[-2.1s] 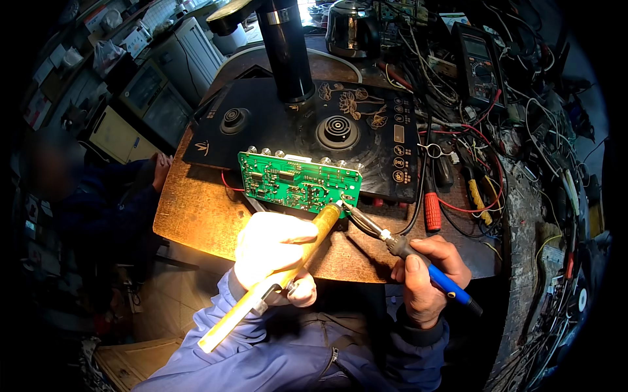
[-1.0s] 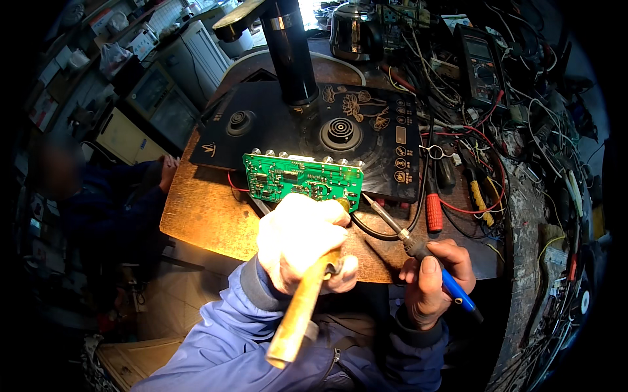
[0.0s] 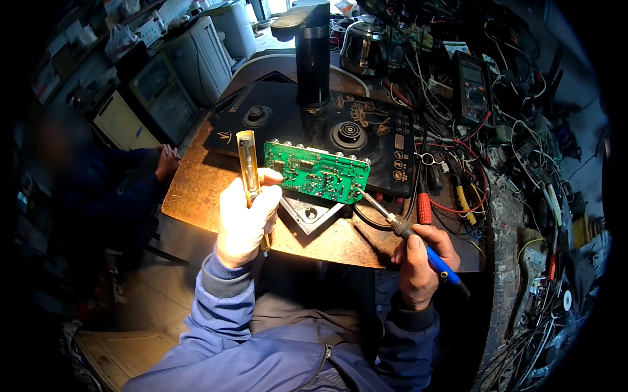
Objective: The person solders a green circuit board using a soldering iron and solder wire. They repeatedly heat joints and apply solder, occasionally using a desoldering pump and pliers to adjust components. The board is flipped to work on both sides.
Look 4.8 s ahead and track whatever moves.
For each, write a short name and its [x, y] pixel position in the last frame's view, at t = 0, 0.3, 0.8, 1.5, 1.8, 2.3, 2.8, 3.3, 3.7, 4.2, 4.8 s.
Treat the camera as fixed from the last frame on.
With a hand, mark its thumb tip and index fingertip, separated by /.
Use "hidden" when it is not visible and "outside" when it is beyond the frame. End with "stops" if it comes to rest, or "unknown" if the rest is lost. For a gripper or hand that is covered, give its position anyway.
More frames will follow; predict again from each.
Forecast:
yellow desoldering pump: [253, 194] [259, 192] [325, 206] [340, 199] [337, 198] [183, 211] [248, 215] [316, 202] [322, 201] [264, 193] [206, 198]
blue-handled soldering iron: [412, 238] [409, 243] [428, 235] [425, 237] [425, 237] [420, 239] [412, 243] [409, 247] [412, 248] [411, 247] [424, 237]
left hand: [276, 190]/[275, 180] [278, 185]/[280, 175] [342, 208]/[332, 194] [348, 199]/[341, 190] [343, 199]/[334, 190] [192, 198]/[196, 213] [270, 219]/[272, 221] [335, 202]/[331, 191] [336, 199]/[333, 191] [280, 182]/[283, 184] [190, 182]/[224, 166]
right hand: [413, 238]/[415, 226] [408, 240]/[410, 230] [432, 236]/[433, 227] [429, 238]/[431, 229] [428, 237]/[430, 229] [427, 239]/[428, 229] [414, 245]/[418, 234] [403, 253]/[416, 240] [404, 254]/[420, 239] [406, 252]/[417, 238] [429, 237]/[430, 227]

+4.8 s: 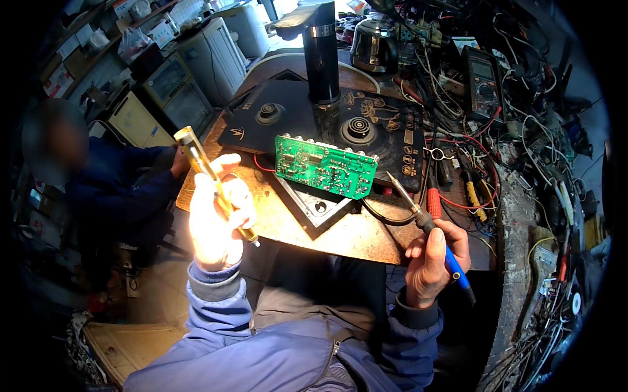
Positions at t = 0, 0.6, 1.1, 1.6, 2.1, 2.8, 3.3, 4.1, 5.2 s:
yellow desoldering pump: [217, 190] [214, 207] [190, 201] [193, 214] [192, 211] [194, 212] [193, 213] [219, 193] [292, 234]
blue-handled soldering iron: [432, 231] [440, 226] [435, 230] [433, 231] [432, 232] [432, 231] [431, 231] [419, 238] [413, 240]
left hand: [201, 175]/[234, 160] [169, 188]/[224, 225] [158, 191]/[195, 197] [133, 202]/[196, 235] [147, 188]/[196, 211] [132, 195]/[199, 233] [168, 204]/[179, 214] [196, 177]/[223, 182] [314, 248]/[310, 200]
right hand: [436, 231]/[438, 222] [450, 226]/[446, 216] [442, 229]/[442, 220] [441, 230]/[439, 221] [440, 231]/[437, 222] [435, 231]/[438, 222] [436, 232]/[438, 224] [420, 236]/[423, 225] [407, 240]/[414, 229]

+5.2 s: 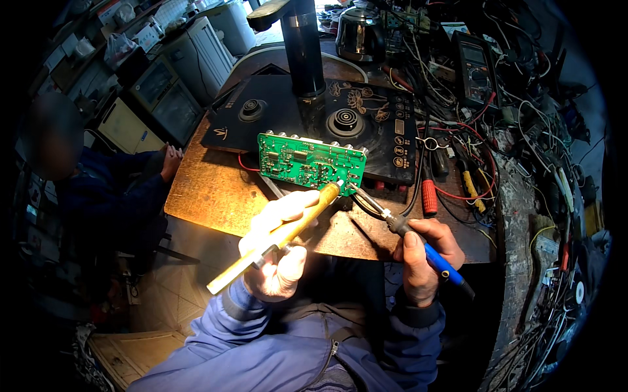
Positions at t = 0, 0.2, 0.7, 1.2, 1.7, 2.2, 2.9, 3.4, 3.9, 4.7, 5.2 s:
yellow desoldering pump: [280, 238] [270, 226] [269, 228] [271, 228] [281, 237] [296, 244] [296, 241] [302, 243] [265, 217] [243, 211] [315, 206]
blue-handled soldering iron: [410, 236] [411, 236] [410, 235] [412, 231] [412, 231] [411, 232] [411, 232] [419, 234] [419, 233] [429, 227] [426, 228]
left hand: [303, 251]/[298, 201] [286, 242]/[284, 203] [285, 243]/[280, 204] [291, 242]/[284, 204] [308, 249]/[294, 209] [330, 243]/[314, 209] [330, 241]/[315, 207] [337, 235]/[326, 204] [261, 225]/[266, 195] [207, 203]/[226, 190] [336, 200]/[330, 187]
right hand: [404, 237]/[411, 225] [404, 236]/[411, 224] [402, 236]/[411, 223] [412, 226]/[414, 217] [405, 230]/[412, 219] [403, 230]/[409, 220] [409, 229]/[412, 219] [420, 232]/[421, 223] [423, 233]/[424, 223] [435, 228]/[435, 218] [431, 230]/[433, 220]

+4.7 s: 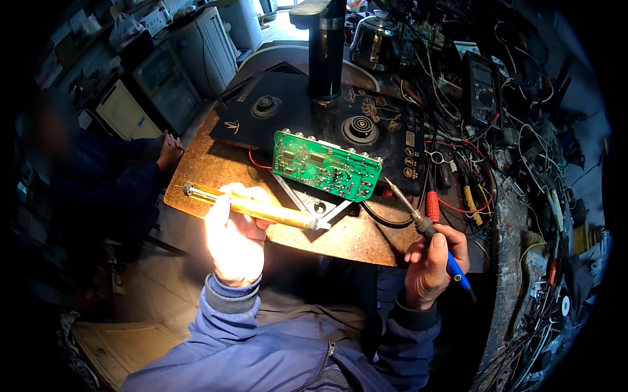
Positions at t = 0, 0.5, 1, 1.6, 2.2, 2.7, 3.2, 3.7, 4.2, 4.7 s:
yellow desoldering pump: [253, 209] [327, 208] [334, 199] [309, 186] [228, 198] [200, 210] [177, 211] [185, 209] [199, 189] [198, 184]
left hand: [217, 198]/[237, 186] [347, 204]/[343, 191] [352, 197]/[347, 189] [329, 187]/[318, 187] [202, 167]/[231, 157] [137, 179]/[197, 225] [153, 187]/[161, 199] [146, 180]/[151, 183] [173, 160]/[181, 146] [173, 156]/[188, 156]
right hand: [437, 237]/[437, 227] [434, 238]/[435, 229] [430, 241]/[431, 233] [430, 241]/[432, 232] [432, 237]/[434, 227] [439, 232]/[437, 223] [445, 230]/[443, 220] [448, 230]/[444, 219] stops

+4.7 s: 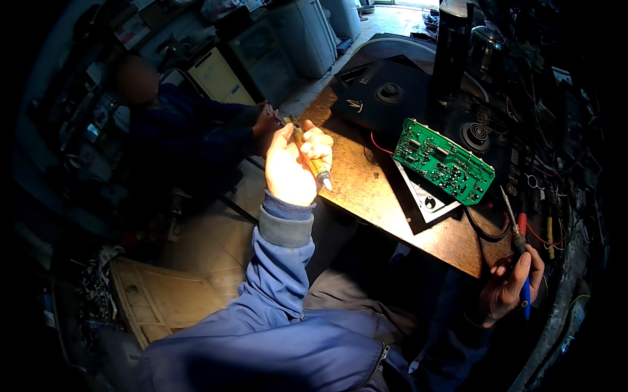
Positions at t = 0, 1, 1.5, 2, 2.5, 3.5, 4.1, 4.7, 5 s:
yellow desoldering pump: [308, 154] [265, 112] [305, 148] [293, 143] [280, 143] [301, 145] [334, 179] [328, 185] [331, 189]
blue-handled soldering iron: [521, 252] [519, 252] [520, 252] [519, 252] [518, 251] [518, 251] [441, 231] [431, 230] [433, 230]
left hand: [286, 121]/[303, 124] [236, 75]/[258, 74] [277, 111]/[293, 106] [237, 92]/[278, 138] [249, 112]/[252, 124] [270, 113]/[284, 108] [306, 131]/[319, 146] [302, 144]/[313, 153] [307, 152]/[316, 158]
right hand: [530, 256]/[528, 244] [528, 257]/[526, 245] [528, 256]/[527, 244] [527, 257]/[525, 245] [527, 257]/[526, 244] [527, 258]/[527, 244] [398, 244]/[434, 224] [387, 240]/[424, 220] [393, 240]/[428, 218]

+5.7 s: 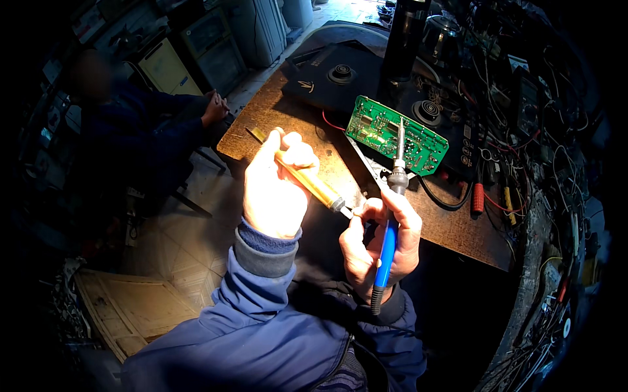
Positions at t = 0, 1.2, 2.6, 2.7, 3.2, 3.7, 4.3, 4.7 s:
yellow desoldering pump: [299, 174] [241, 124] [210, 104] [205, 114] [208, 123] [212, 125] [215, 128] [213, 135]
blue-handled soldering iron: [394, 202] [482, 227] stops
left hand: [273, 135]/[282, 134] [232, 110]/[246, 91] [190, 92]/[232, 73] [144, 100]/[223, 109] [134, 102]/[212, 134] [142, 89]/[208, 132] [176, 91]/[217, 97] [177, 102]/[189, 95]
right hand: [353, 219]/[389, 194] [466, 212]/[487, 197] [468, 214]/[487, 201] [469, 215]/[487, 201] [468, 215]/[485, 201] [468, 215]/[485, 200] [468, 217]/[483, 201] [469, 220]/[484, 202]

